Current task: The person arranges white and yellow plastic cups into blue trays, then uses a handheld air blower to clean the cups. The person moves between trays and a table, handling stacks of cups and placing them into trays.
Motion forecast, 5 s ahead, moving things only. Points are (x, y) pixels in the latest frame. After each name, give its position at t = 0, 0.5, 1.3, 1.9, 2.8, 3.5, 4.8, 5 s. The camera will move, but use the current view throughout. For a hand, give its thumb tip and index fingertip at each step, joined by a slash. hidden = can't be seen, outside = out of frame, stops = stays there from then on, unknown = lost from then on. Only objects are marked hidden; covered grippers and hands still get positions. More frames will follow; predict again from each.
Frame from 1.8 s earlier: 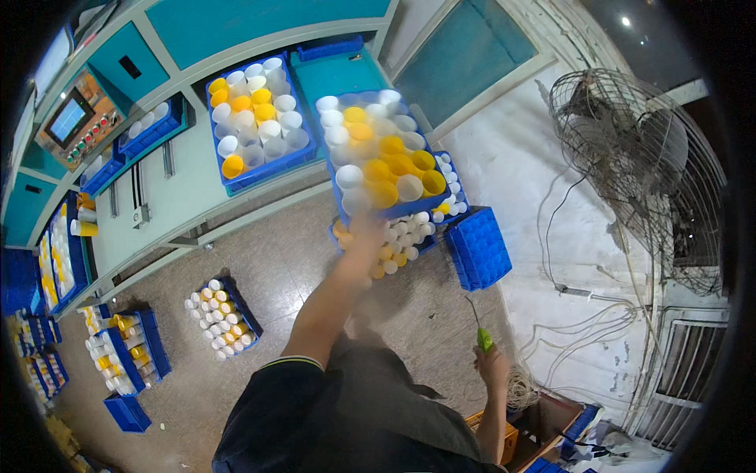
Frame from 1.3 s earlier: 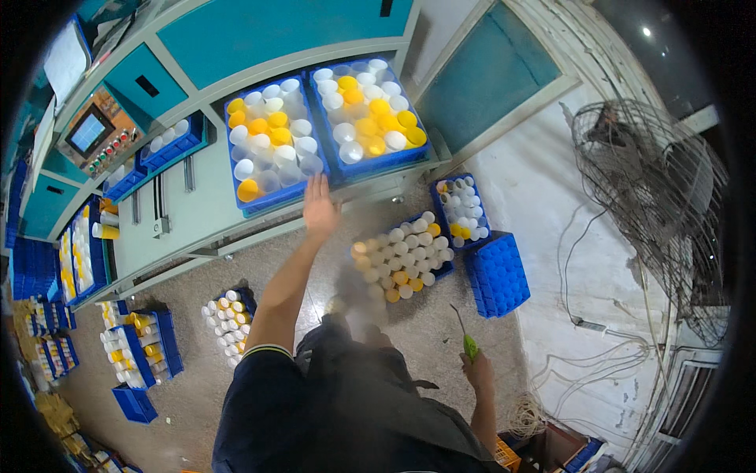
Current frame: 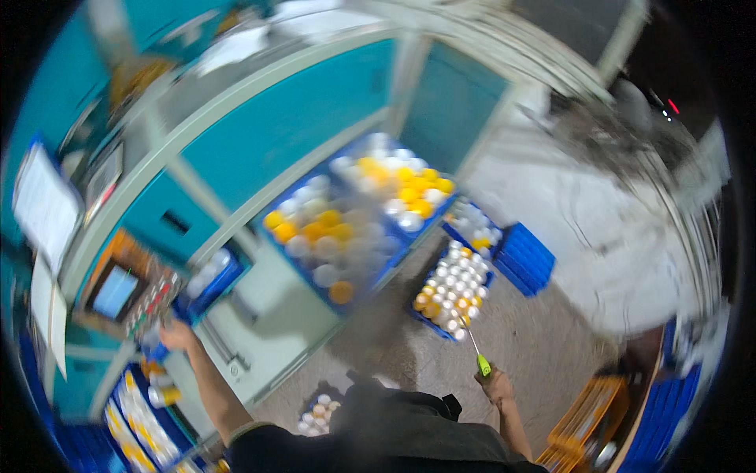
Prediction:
green air blower gun: (483, 364) outside outside outside hidden hidden hidden hidden
bunch of white plastic cups: hidden hidden hidden hidden hidden hidden (140, 465) outside
left hand: (175, 317)/(166, 321) outside/(488, 472) outside outside outside outside (138, 466)/(139, 467) outside
right hand: (478, 378)/(487, 367) outside unknown

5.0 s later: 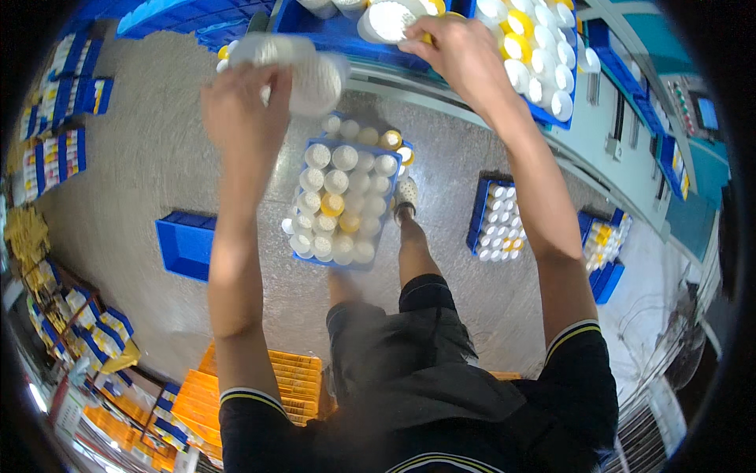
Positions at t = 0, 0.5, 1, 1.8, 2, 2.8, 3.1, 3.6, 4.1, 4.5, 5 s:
bunch of white plastic cups: (289, 71) (367, 165) (373, 165) hidden hidden hidden hidden hidden hidden hidden hidden
bunch of white and yellow cups: (396, 21) (394, 222) (368, 231) hidden hidden hidden hidden hidden hidden hidden hidden
white plastic cup: hidden hidden (469, 51) (500, 66) (472, 91) (347, 198) (351, 183) (339, 185) hidden hidden hidden
white plastic cup: hidden hidden (563, 99) (552, 79) (544, 83) (359, 236) (360, 217) (354, 212) hidden hidden hidden
left hand: (287, 74)/(280, 77) (379, 187)/(380, 181) (382, 181)/(381, 179) (496, 53)/(485, 53) (483, 87)/(463, 76) (352, 193)/(350, 188) (354, 177)/(353, 173) (358, 178)/(358, 168) (305, 186)/(309, 182) (295, 187)/(288, 185) (346, 189)/(335, 183)
right hand: (410, 48)/(414, 36) (394, 229)/(399, 229) (361, 233)/(367, 224) (530, 110)/(541, 98) (557, 116)/(559, 104) (356, 252)/(359, 252) (348, 229)/(353, 231) (339, 229)/(353, 218) (390, 230)/(390, 231) (393, 229)/(399, 230) (458, 200)/(465, 185)

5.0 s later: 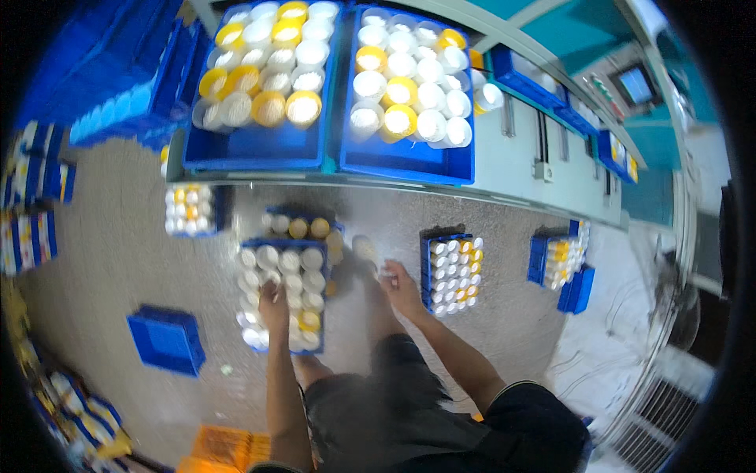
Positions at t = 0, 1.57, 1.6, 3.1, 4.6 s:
stack of white and yellow cups: hidden outside outside outside (366, 380)
left hand: (281, 285)/(271, 280) outside outside outside (336, 370)/(329, 368)
right hand: (382, 277)/(387, 261) (308, 415)/(305, 406) (305, 416)/(302, 407) outside (416, 352)/(421, 315)

